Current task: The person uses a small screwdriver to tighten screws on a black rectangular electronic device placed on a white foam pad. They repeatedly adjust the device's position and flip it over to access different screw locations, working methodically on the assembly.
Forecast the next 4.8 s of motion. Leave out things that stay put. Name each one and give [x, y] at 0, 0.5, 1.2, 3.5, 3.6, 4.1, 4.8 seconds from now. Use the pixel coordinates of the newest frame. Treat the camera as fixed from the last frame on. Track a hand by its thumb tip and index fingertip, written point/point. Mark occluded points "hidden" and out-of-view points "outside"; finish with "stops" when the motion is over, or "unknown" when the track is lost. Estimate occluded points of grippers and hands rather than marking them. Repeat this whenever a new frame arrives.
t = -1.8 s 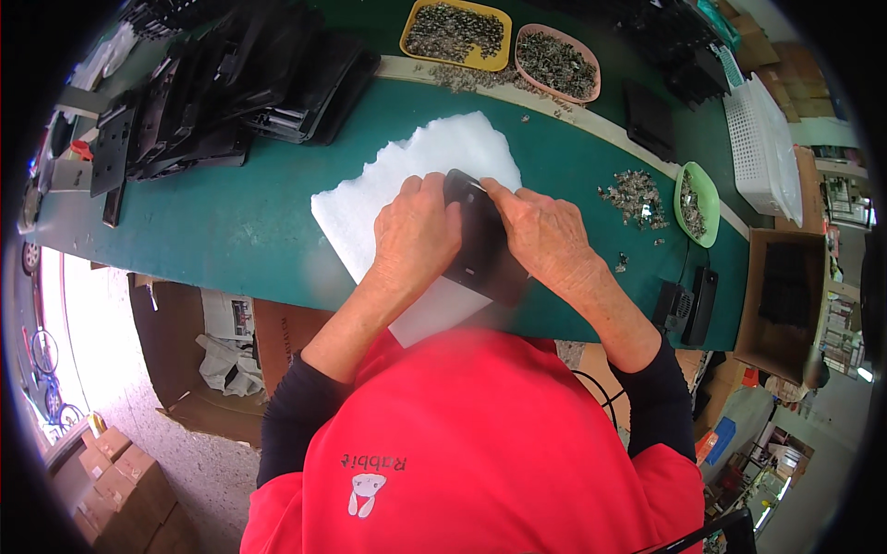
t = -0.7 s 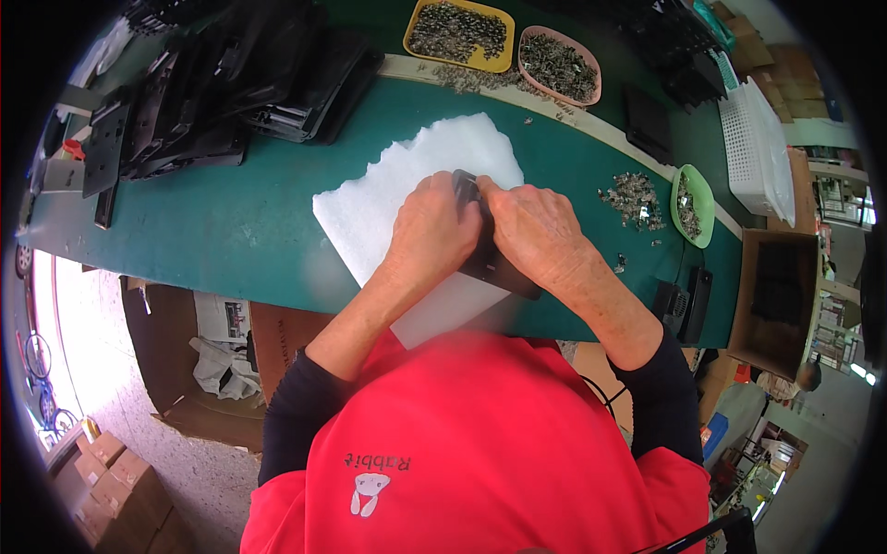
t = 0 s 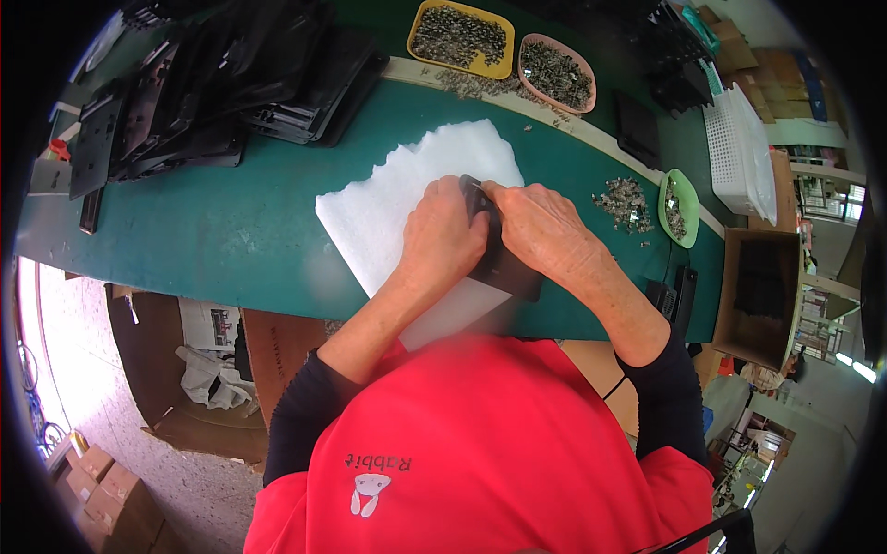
black rectangular device panel: [492, 242] [490, 259] [494, 239] [466, 257] [471, 253] [470, 252] [485, 250]
small screwdriver: [481, 187] [487, 188] [496, 190] [567, 154] [552, 135] [548, 140] [565, 175]
left hand: [477, 214]/[458, 195] [481, 212]/[463, 198] [478, 205]/[449, 180] [480, 201]/[479, 180] [484, 204]/[479, 182] [502, 205]/[495, 197] [506, 185]/[501, 186]
right hand: [514, 210]/[496, 198] [494, 213]/[495, 215] [522, 214]/[514, 213] [561, 150]/[558, 157] [543, 132]/[541, 135] [526, 139]/[524, 143] [526, 184]/[520, 177]

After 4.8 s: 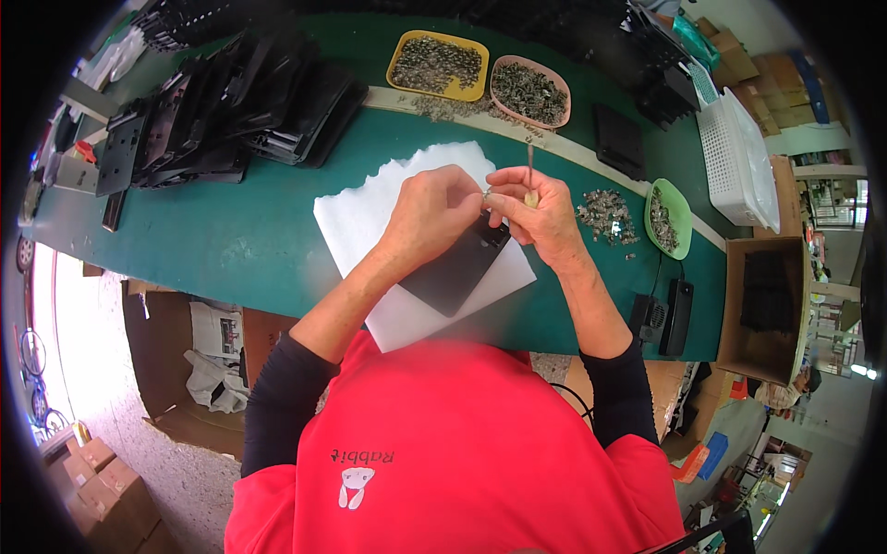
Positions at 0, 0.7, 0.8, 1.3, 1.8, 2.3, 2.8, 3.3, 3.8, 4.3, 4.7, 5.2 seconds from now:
black rectangular device panel: [455, 260] [451, 247] [450, 247] [439, 223] stops
small screwdriver: [531, 186] [525, 207] [515, 208] [500, 204] [487, 221] [490, 232] [510, 216] [499, 225] [491, 228] [483, 220] [504, 188] [488, 218]
left hand: [473, 198]/[469, 199] [436, 252]/[407, 214] [437, 250]/[409, 216] [442, 195]/[449, 175] [442, 196]/[454, 178] stops
right hand: [491, 196]/[487, 191] [498, 210]/[499, 213] [498, 212]/[501, 214] [502, 209]/[503, 206] [499, 220]/[500, 216] [498, 222]/[497, 217] [499, 218]/[500, 212] [503, 222]/[499, 215] [495, 221]/[496, 217] [491, 222]/[492, 215] [491, 221]/[502, 214] [492, 218]/[494, 210]

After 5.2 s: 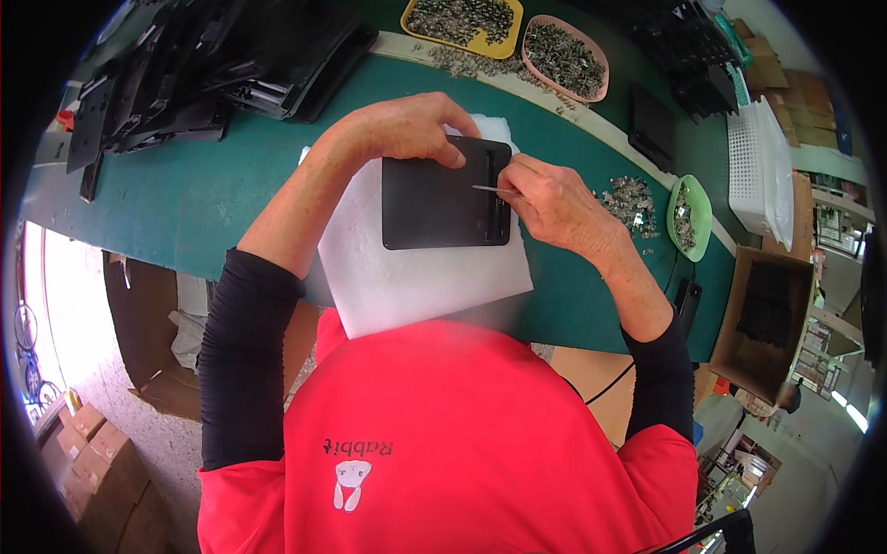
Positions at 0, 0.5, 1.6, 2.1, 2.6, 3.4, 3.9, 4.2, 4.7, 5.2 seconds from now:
black rectangular device panel: [445, 194] [446, 194] [425, 199] [423, 201] [429, 200] [419, 197] [457, 218] [461, 228] stops
small screwdriver: [504, 193] [497, 201] [494, 185] [479, 180] [477, 178] [469, 167] [565, 151] [542, 132] [529, 138] [547, 139]
left hand: [454, 163]/[472, 146] [455, 167]/[471, 147] [407, 168]/[402, 143] [411, 170]/[406, 146] [412, 169]/[414, 141] [404, 165]/[406, 139] [422, 198]/[419, 164] [423, 155]/[414, 145] [444, 56]/[446, 53] [457, 26]/[458, 24]
right hand: [509, 194]/[512, 185] [517, 202]/[515, 193] [514, 213]/[500, 182] [509, 214]/[487, 173] [500, 216]/[491, 174] [489, 197]/[485, 192] [559, 153]/[556, 152] [534, 127]/[536, 129] [525, 139]/[528, 138] [535, 136]/[535, 134]

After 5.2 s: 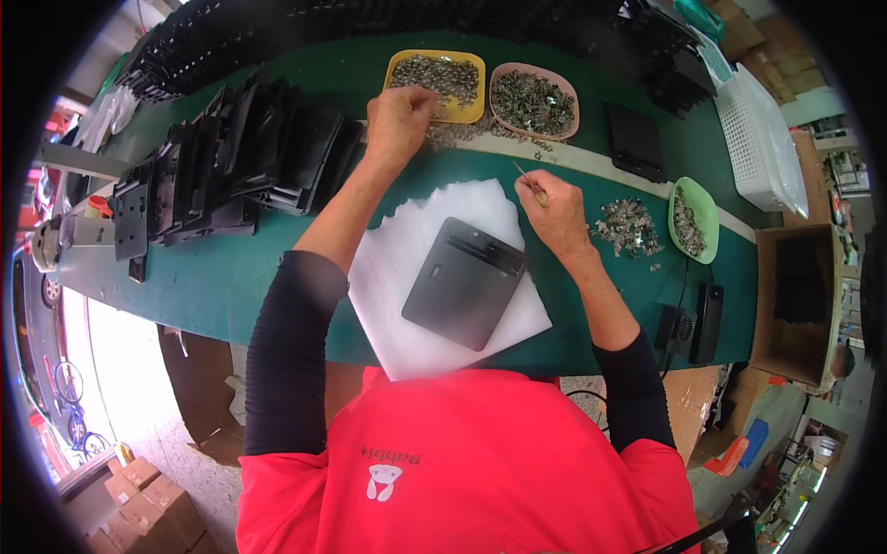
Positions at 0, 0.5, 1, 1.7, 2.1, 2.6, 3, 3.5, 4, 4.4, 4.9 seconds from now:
small screwdriver: [534, 187] [504, 199] [503, 218] [506, 234] [498, 249] [482, 246] [479, 246] [481, 261] [460, 252] [457, 248] [468, 255]
small metal fastener: [439, 97] [446, 200] [464, 227] [420, 246] [434, 248] [429, 243] hidden hidden hidden hidden hidden
left hand: [430, 101]/[432, 97] [438, 202]/[441, 199] [453, 234]/[456, 227] [412, 245]/[419, 242] [426, 252]/[428, 239] [425, 246]/[423, 240] [428, 244]/[430, 238] [434, 265]/[442, 237] [431, 270]/[436, 244] [436, 270]/[440, 246] [440, 254]/[429, 237]
right hand: [522, 186]/[523, 184] [472, 209]/[475, 214] [472, 229]/[471, 233] [496, 254]/[506, 237] [495, 262]/[509, 252] [487, 262]/[494, 248] [483, 265]/[490, 249] [507, 277]/[501, 265] [475, 274]/[482, 270] [476, 269]/[480, 267] [494, 272]/[486, 260]

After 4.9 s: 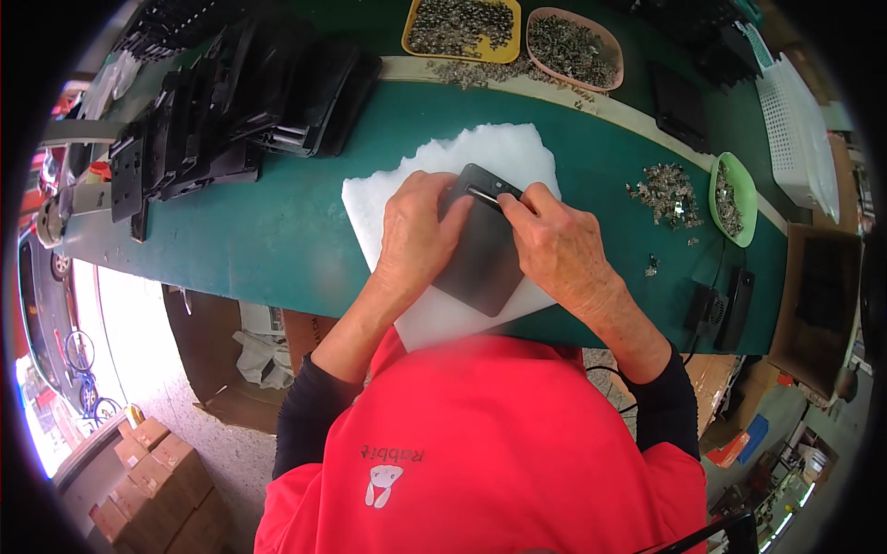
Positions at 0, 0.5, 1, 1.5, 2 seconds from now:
black rectangular device panel: [481, 241] [482, 240] [482, 252] [487, 235] [451, 200]
small screwdriver: [496, 204] [494, 198] [512, 185] [533, 170] [570, 242]
white foam pad: [460, 233] [460, 233] [460, 233] [460, 233] [447, 217]
left hand: [465, 201]/[453, 182] [465, 199]/[455, 182] [469, 201]/[460, 186] [470, 180]/[453, 178] [464, 268]/[485, 253]
right hand: [524, 225]/[516, 211] [519, 224]/[510, 204] [498, 231]/[494, 223] [563, 190]/[551, 183] [569, 250]/[557, 238]

